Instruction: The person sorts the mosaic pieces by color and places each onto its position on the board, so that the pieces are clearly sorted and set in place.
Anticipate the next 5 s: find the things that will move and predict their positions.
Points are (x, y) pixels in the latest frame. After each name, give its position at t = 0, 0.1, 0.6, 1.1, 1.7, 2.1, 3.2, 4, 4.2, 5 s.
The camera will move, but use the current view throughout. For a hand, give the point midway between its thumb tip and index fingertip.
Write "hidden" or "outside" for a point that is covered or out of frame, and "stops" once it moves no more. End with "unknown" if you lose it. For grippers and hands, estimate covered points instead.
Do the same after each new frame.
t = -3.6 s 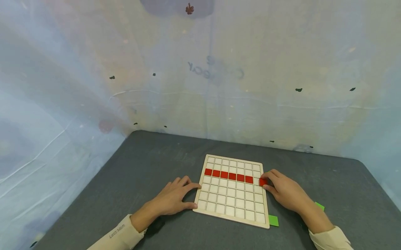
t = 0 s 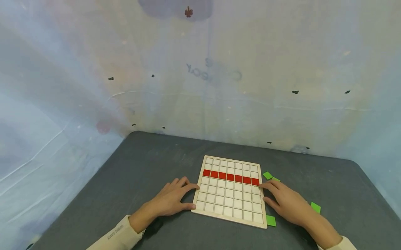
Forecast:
green square mosaic tile: (271, 221) (271, 221) (271, 221) (271, 221) (271, 220) (272, 217) (271, 212) (251, 204) (247, 201) (239, 191)
right hand: (259, 194) (260, 198) (262, 215) (264, 223) (266, 224) (267, 221) (266, 216) (247, 207) (244, 204) (236, 195)

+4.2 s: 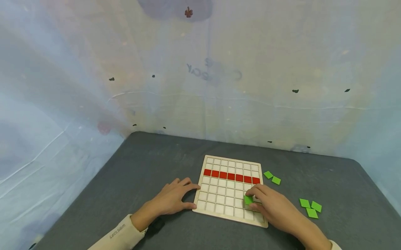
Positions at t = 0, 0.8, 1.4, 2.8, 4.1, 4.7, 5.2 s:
green square mosaic tile: (248, 200) (240, 190) (234, 187) (220, 177) (208, 177) stops
right hand: (245, 203) (237, 194) (230, 190) (216, 181) (203, 180) stops

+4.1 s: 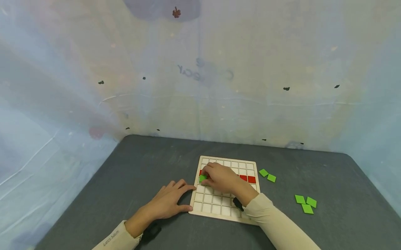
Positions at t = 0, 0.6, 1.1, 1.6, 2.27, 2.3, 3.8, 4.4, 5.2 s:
right hand: (199, 181) (198, 183) (198, 183) (209, 182) (245, 195) (247, 196) (301, 213) (304, 216) (304, 216)

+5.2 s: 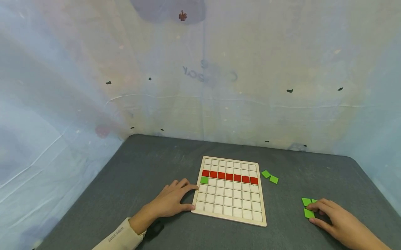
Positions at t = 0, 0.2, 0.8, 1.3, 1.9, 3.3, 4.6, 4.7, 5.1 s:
green square mosaic tile: (310, 214) (310, 214) (312, 213) (308, 211) (299, 207) (291, 203) (267, 193) (265, 193) (260, 192)
right hand: (306, 218) (307, 218) (309, 218) (305, 215) (295, 212) (286, 206) (263, 195) (261, 195) (257, 195)

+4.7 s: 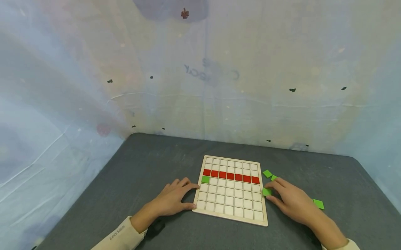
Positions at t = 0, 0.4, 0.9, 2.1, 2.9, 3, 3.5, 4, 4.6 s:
green square mosaic tile: (266, 192) (262, 192) (254, 189) (229, 180) (216, 177) (215, 177) (214, 179) stops
right hand: (263, 195) (258, 195) (251, 193) (226, 183) (212, 179) (211, 179) (210, 182) stops

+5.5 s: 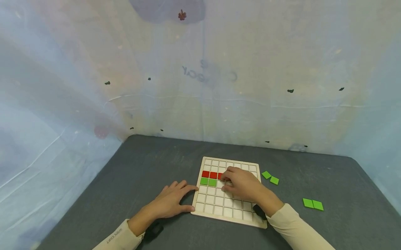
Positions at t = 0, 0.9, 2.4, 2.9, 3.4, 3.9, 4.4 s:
right hand: (218, 188) (236, 187) (283, 201) (298, 206) (310, 209) (314, 210) (314, 209)

